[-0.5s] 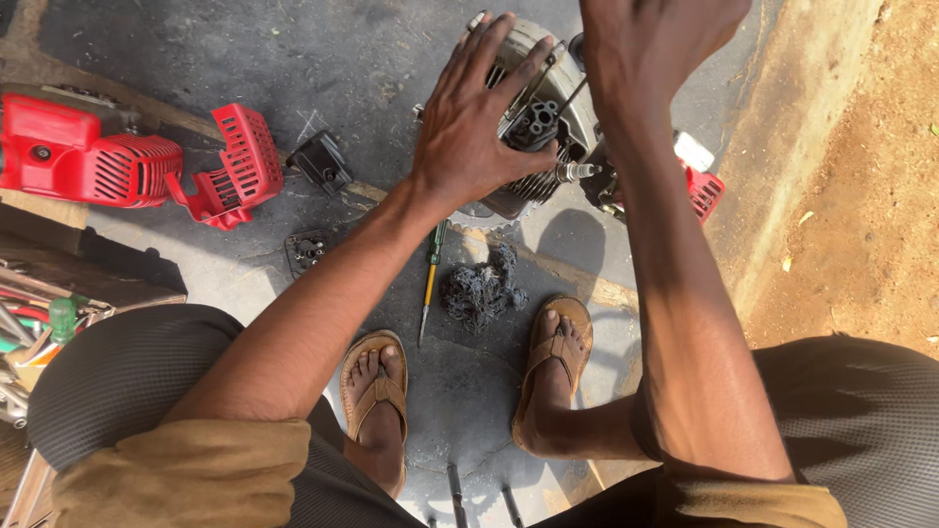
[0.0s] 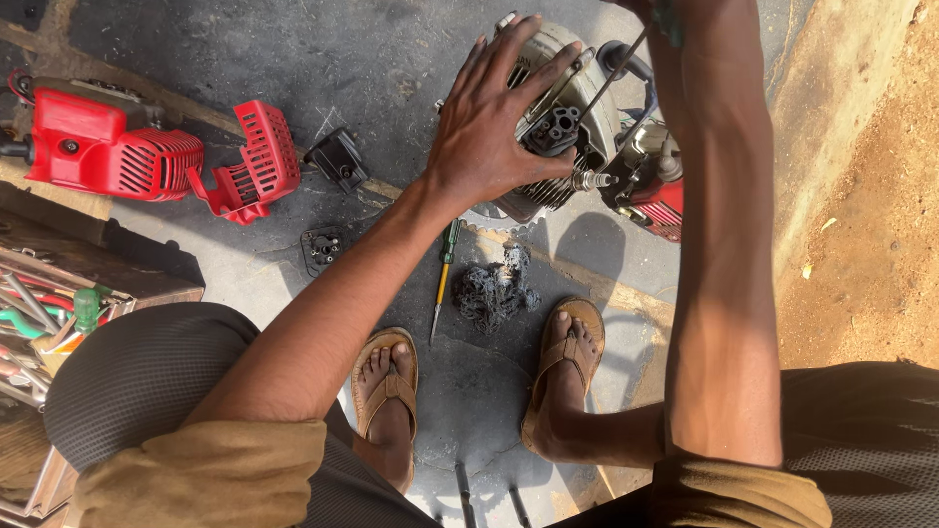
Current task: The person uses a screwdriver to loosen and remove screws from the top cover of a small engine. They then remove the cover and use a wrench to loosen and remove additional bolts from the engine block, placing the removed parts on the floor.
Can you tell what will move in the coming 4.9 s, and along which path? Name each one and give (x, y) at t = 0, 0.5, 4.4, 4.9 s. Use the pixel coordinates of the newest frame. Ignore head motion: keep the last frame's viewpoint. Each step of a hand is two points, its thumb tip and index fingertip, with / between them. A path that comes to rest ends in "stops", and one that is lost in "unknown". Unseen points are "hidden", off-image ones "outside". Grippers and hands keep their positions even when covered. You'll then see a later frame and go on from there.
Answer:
small metal engine block: (534, 123) (540, 124) (538, 153) (538, 153)
teal T-handle wrench: (634, 50) (644, 46) (634, 35) (658, 54)
left hand: (572, 165)/(572, 53) (567, 163)/(573, 52) (607, 99)/(619, 88) (608, 105)/(627, 91)
right hand: outside (675, 35)/(668, 10) unknown

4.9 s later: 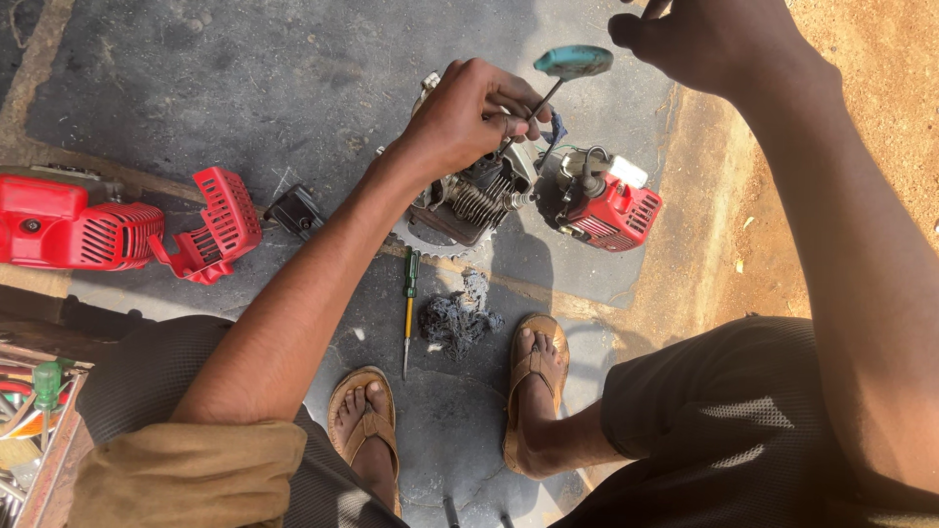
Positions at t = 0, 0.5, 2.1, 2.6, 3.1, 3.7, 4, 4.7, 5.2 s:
teal T-handle wrench: (562, 78) (560, 57) (595, 42) (533, 102) (507, 124) (485, 141) (513, 128) (503, 198) (525, 179)
small black plastic intake spacer: hidden hidden (482, 134) (432, 151) (393, 196) (368, 232) (376, 263) (303, 343) (302, 350)
left hand: (530, 125)/(544, 111) (540, 126)/(534, 108) (478, 172)/(473, 108) (472, 171)/(468, 104) (451, 197)/(445, 124) (435, 224)/(425, 142) (382, 276)/(397, 230) (306, 367)/(321, 343) (340, 355)/(344, 329)

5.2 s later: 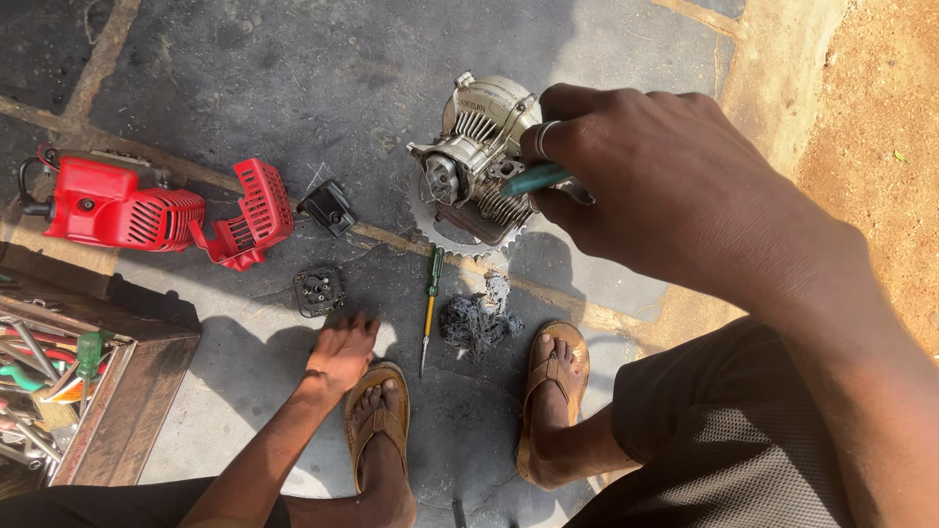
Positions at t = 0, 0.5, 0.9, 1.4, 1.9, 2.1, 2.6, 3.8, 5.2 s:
small metal engine block: (481, 158) (479, 150) (482, 126) (500, 91) (506, 95) (508, 102) (484, 136) (475, 180) (515, 143)
teal T-handle wrench: (537, 179) (545, 136) (559, 138) (563, 127) (584, 118) (590, 119) (596, 131) (594, 208) (614, 160)
left hand: (363, 346)/(369, 322) (480, 250)/(501, 162) (469, 236)/(494, 169) (497, 151)/(439, 49) (509, 152)/(446, 63) (512, 160)/(442, 73) (489, 203)/(417, 117) (514, 232)/(433, 190) (514, 210)/(517, 152)
right hand: (550, 196)/(580, 196) (553, 149)/(573, 139) (576, 143)/(600, 144) (588, 130)/(609, 126) (599, 123)/(624, 134) (609, 124)/(629, 134) (608, 146)/(631, 147) (607, 224)/(625, 232) (622, 184)/(630, 173)

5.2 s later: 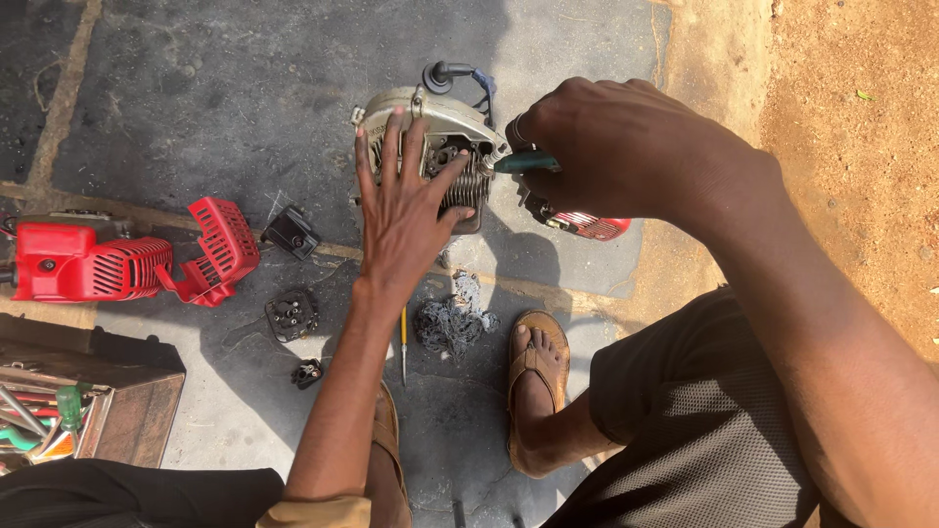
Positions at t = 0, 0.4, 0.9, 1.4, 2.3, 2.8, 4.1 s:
small metal engine block: (428, 158) (438, 156) (402, 174) (408, 187) (403, 183) (399, 203) (387, 200)
teal T-handle wrench: (525, 163) (531, 166) (510, 240) (473, 433) stops
small black plastic intake spacer: (307, 373) (307, 373) (307, 373) (307, 373) (307, 373) (307, 373) (328, 280)
left hand: (470, 218)/(464, 163) (462, 218)/(479, 159) (446, 229)/(417, 165) (466, 259)/(421, 221) (486, 253)/(444, 198) (314, 292)/(300, 289) (313, 267)/(301, 268)
right hand: (539, 185)/(549, 173) (548, 181)/(563, 172) (547, 247)/(538, 241) (519, 261)/(507, 246) (496, 224)/(456, 154) (468, 220)/(478, 209) (361, 305)/(352, 247)

